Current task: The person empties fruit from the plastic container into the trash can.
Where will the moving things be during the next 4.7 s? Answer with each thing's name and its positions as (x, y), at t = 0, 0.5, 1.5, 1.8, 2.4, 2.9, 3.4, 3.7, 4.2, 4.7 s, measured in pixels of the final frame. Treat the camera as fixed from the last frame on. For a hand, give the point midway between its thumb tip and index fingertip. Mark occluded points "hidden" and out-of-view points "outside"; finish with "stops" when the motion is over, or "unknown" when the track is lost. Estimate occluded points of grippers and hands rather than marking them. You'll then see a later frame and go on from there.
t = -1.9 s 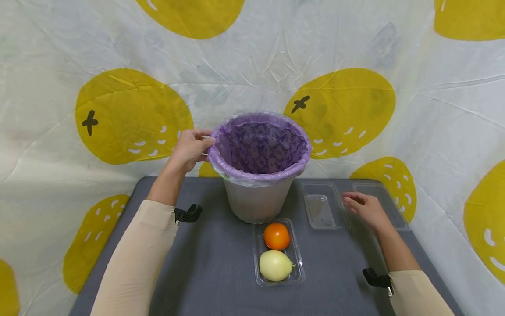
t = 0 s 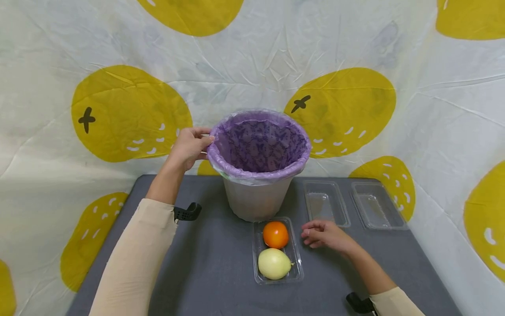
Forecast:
clear plastic container: (278, 251) (278, 251) (279, 252) (279, 252) (286, 247) (298, 239) (315, 230) (329, 221) (347, 201) (361, 170)
round orange fruit: (275, 234) (275, 234) (275, 235) (275, 235) (280, 231) (292, 221) (310, 212) (322, 203) (341, 182) (356, 154)
pale yellow pear: (275, 263) (275, 263) (278, 265) (278, 265) (285, 261) (296, 252) (315, 245) (327, 236) (343, 213) (356, 184)
right hand: (309, 232) (297, 241) (297, 243) (297, 243) (305, 239) (318, 230) (337, 223) (350, 215) (370, 195) (388, 167)

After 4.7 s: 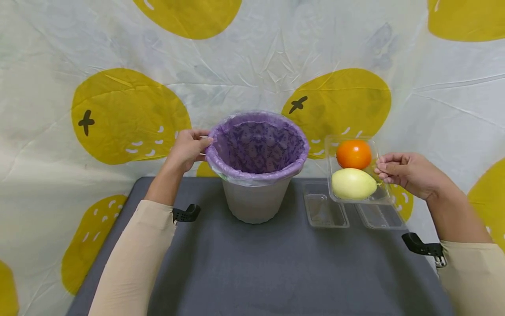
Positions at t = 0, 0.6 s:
clear plastic container: (358, 170) (348, 130)
round orange fruit: (353, 154) (345, 114)
pale yellow pear: (353, 183) (343, 144)
right hand: (385, 167) (377, 129)

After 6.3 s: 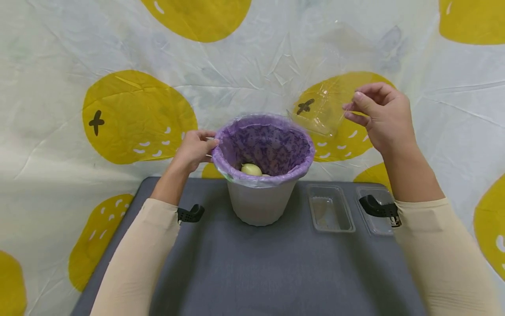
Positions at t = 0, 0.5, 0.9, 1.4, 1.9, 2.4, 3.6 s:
clear plastic container: hidden (359, 113) (365, 167) (335, 210) (313, 237) (294, 254) (287, 255)

